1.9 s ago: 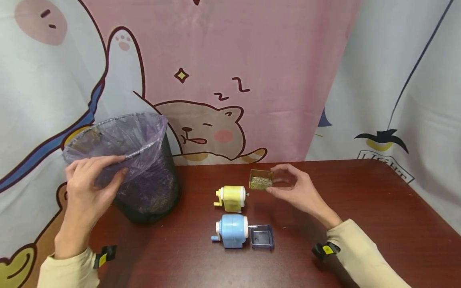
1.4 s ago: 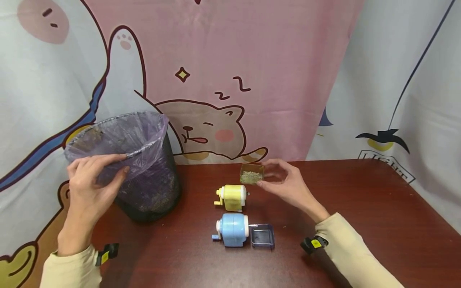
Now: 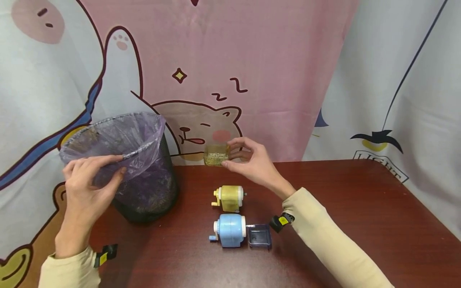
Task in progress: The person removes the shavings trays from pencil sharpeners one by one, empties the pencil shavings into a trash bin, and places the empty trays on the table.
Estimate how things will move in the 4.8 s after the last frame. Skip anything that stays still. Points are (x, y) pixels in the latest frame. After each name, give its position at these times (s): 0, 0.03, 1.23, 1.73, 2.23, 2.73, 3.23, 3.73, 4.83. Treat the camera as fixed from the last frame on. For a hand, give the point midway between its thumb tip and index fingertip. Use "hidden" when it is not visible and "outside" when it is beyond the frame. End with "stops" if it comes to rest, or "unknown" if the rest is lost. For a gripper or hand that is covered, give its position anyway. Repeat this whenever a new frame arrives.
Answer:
translucent yellow shavings tray: (217, 154) (216, 154) (186, 132) (173, 127) (163, 121) (154, 117) (152, 117) (145, 119) (141, 121)
right hand: (230, 155) (229, 154) (199, 133) (185, 126) (172, 119) (163, 116) (155, 116) (146, 119) (144, 126)

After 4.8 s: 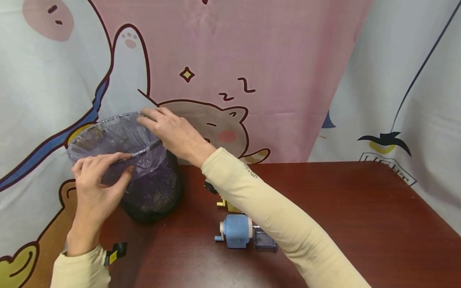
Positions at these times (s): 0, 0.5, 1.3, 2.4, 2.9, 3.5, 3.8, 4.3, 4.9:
translucent yellow shavings tray: (149, 120) (144, 121) (141, 124) (139, 127) (144, 125) (154, 123) (161, 123) (170, 122) (175, 119)
right hand: (152, 124) (148, 124) (143, 127) (145, 136) (149, 127) (160, 124) (169, 123) (178, 123) (184, 121)

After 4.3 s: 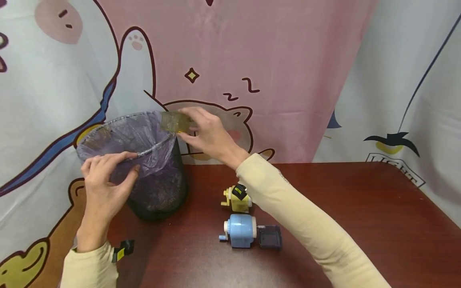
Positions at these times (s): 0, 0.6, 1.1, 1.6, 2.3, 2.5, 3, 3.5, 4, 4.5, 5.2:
translucent yellow shavings tray: (175, 122) (180, 120) (185, 122) (191, 123) (199, 125) (202, 125) (211, 125) (218, 125) (226, 127) (233, 129) (242, 135)
left hand: (140, 161) (142, 163) (142, 163) (138, 161) (139, 159) (140, 161) (152, 164) (170, 171) (184, 177) (190, 181) (200, 189)
right hand: (183, 123) (189, 121) (194, 124) (201, 124) (209, 126) (213, 127) (221, 126) (229, 127) (236, 129) (243, 131) (253, 137)

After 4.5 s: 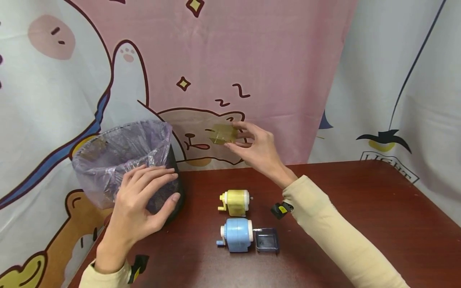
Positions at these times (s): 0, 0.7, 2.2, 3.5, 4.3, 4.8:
translucent yellow shavings tray: (224, 134) (233, 139) (248, 152) (255, 166) (262, 177) (264, 183)
left hand: (181, 186) (191, 194) (212, 219) (216, 233) (218, 238) (216, 240)
right hand: (234, 135) (244, 141) (258, 152) (267, 169) (272, 177) (273, 183)

